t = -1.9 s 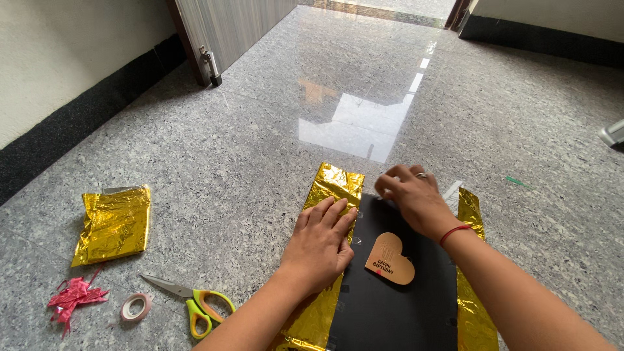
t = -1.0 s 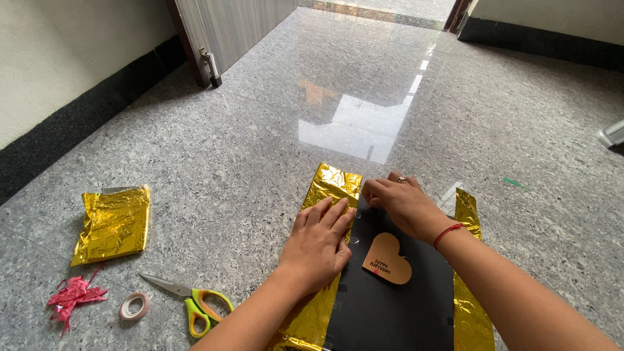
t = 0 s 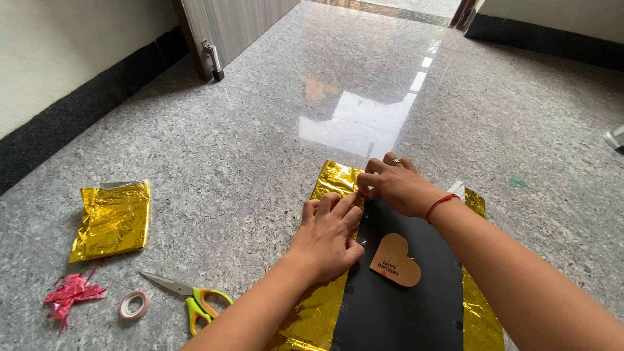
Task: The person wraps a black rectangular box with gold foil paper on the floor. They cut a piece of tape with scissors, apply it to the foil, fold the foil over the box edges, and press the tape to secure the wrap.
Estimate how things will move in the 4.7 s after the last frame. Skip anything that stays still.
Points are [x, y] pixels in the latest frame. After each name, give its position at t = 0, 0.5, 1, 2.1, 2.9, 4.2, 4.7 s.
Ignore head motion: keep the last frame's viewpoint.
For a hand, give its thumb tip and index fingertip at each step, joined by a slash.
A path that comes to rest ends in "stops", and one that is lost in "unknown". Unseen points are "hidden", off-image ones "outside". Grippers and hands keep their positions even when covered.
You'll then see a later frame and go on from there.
right hand: [372, 191]/[366, 193] [375, 191]/[363, 192] [367, 194]/[362, 189] [366, 194]/[369, 188] [391, 192]/[367, 193] [419, 204]/[369, 191] [418, 206]/[379, 183]

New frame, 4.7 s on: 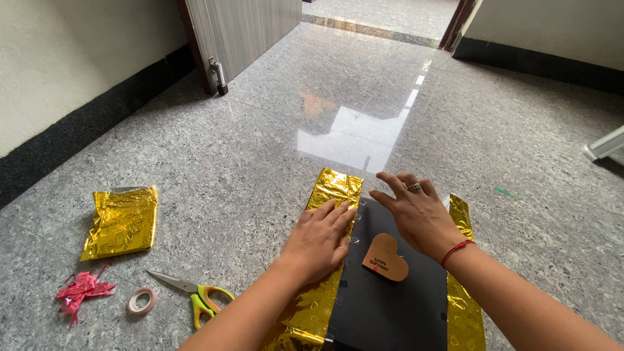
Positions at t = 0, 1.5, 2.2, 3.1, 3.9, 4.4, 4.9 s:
left hand: [346, 240]/[353, 204] [265, 346]/[274, 297] outside/[286, 346] outside outside/[272, 339] outside outside
right hand: [406, 210]/[370, 189] [318, 311]/[292, 271] outside/[283, 315] [316, 348]/[276, 313] outside/[275, 329] outside/[280, 322] outside/[280, 326]

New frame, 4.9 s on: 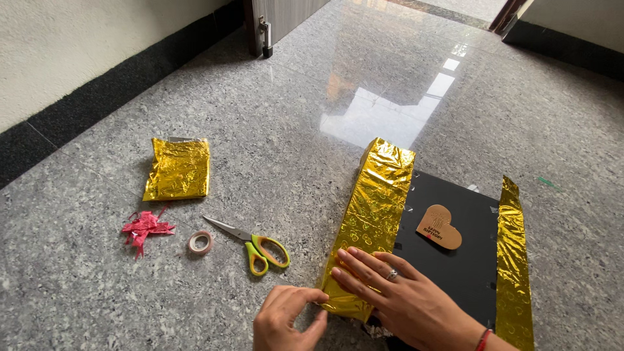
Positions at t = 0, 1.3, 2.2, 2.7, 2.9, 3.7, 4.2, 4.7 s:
left hand: [320, 310]/[321, 298] [293, 272]/[301, 248] [321, 301]/[315, 280] [321, 303]/[329, 280] [321, 303]/[331, 290] [320, 306]/[311, 283] [336, 309]/[322, 285] [324, 283]/[332, 277]
right hand: [383, 311]/[334, 267] [383, 312]/[382, 286] [376, 314]/[365, 289] [372, 319]/[362, 299] [370, 315]/[363, 299] [354, 313]/[344, 286] stops

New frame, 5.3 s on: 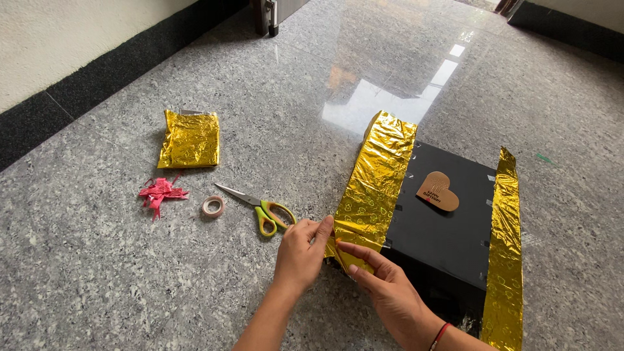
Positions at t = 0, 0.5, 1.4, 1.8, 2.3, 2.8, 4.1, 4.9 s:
left hand: [332, 220]/[327, 238] [333, 226]/[329, 231] [324, 232]/[332, 233] [328, 233]/[331, 234] [328, 236]/[334, 236] [331, 240]/[334, 238] [330, 235]/[335, 236] [328, 235]/[335, 236]
right hand: [350, 265]/[340, 248] [348, 272]/[337, 247] [347, 271]/[339, 246] [349, 274]/[338, 246] [348, 273]/[339, 244] [347, 274]/[338, 246] [354, 296]/[339, 279] [336, 288]/[333, 264]

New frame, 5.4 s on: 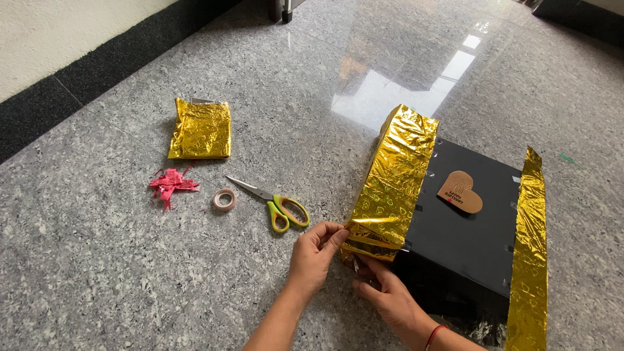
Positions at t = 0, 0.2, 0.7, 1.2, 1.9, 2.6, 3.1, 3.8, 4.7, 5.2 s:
left hand: [345, 232]/[349, 234] [347, 233]/[349, 234] [349, 238]/[345, 233] [346, 237]/[344, 236] [344, 240]/[339, 242] [345, 242]/[341, 241] [344, 239]/[337, 239] [345, 245]/[338, 249] stops
right hand: [354, 283]/[356, 257] [354, 285]/[355, 255] [360, 284]/[360, 257] [376, 272]/[372, 263] [378, 265]/[374, 258] [379, 265]/[376, 266] [379, 261]/[375, 265] [378, 264]/[373, 266] [363, 291]/[368, 298] [358, 235]/[356, 221]

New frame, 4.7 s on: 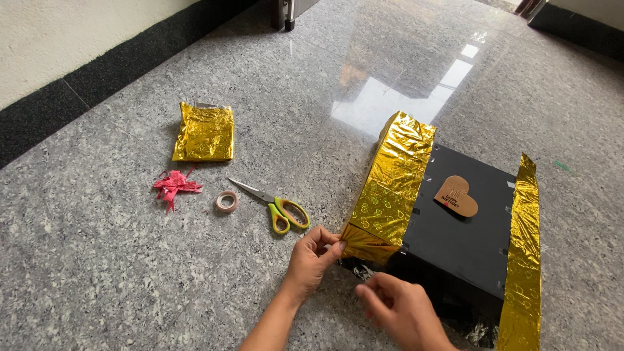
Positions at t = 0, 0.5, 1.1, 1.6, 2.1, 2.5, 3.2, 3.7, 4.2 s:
left hand: [343, 244]/[339, 245] [344, 247]/[338, 248] [345, 248]/[338, 252] [342, 245]/[341, 247] [340, 244]/[344, 246] [346, 243]/[351, 241] [344, 243]/[353, 248] stops
right hand: [362, 292]/[367, 299] [358, 236]/[356, 223] [354, 238]/[341, 227] [361, 239]/[339, 223] [357, 244]/[334, 222] [353, 240]/[335, 221] [369, 241]/[336, 220] [372, 246]/[346, 226] [375, 251]/[340, 226]

